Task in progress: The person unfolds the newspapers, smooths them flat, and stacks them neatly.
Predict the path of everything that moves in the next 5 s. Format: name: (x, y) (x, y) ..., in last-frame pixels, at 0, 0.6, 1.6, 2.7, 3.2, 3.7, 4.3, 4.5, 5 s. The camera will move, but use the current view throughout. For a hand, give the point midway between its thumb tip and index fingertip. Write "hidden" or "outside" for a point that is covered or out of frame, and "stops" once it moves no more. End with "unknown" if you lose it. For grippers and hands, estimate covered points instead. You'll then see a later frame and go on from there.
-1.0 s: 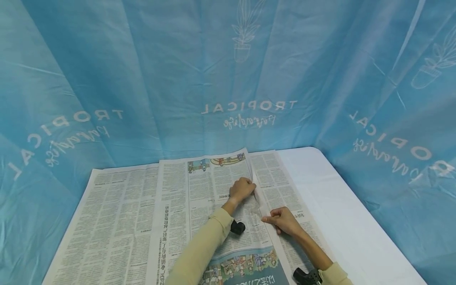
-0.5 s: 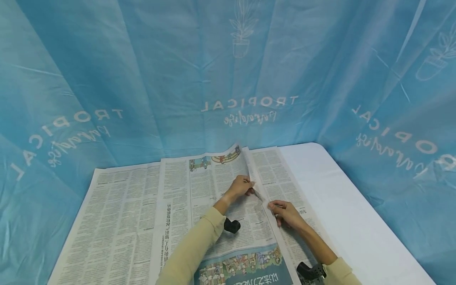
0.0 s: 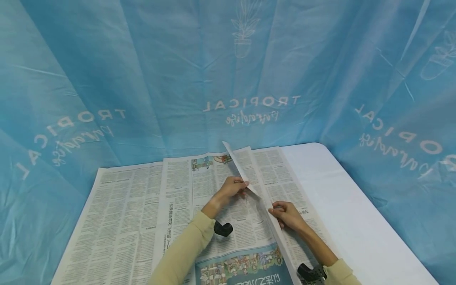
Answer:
newspaper sheet with colorful illustrations: (215, 215) (218, 216) (220, 215) (217, 214) (209, 216) (206, 216) (201, 217) (198, 217) (197, 217)
left hand: (249, 185) (232, 188) (206, 194) (169, 199) (149, 206) (142, 211) (123, 219) (116, 220) (103, 226)
right hand: (270, 209) (270, 210) (267, 204) (270, 204) (273, 203) (275, 202) (280, 201) (284, 201) (292, 199)

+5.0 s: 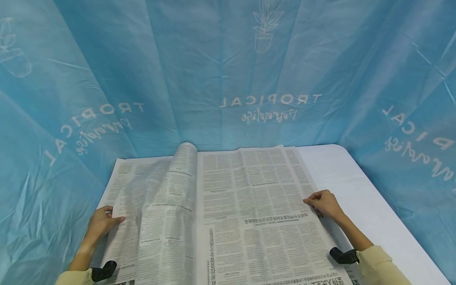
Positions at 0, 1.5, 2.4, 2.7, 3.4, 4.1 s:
left hand: (119, 215) (100, 215) (98, 217) (98, 214) (101, 217) unknown
right hand: (307, 202) (322, 203) stops

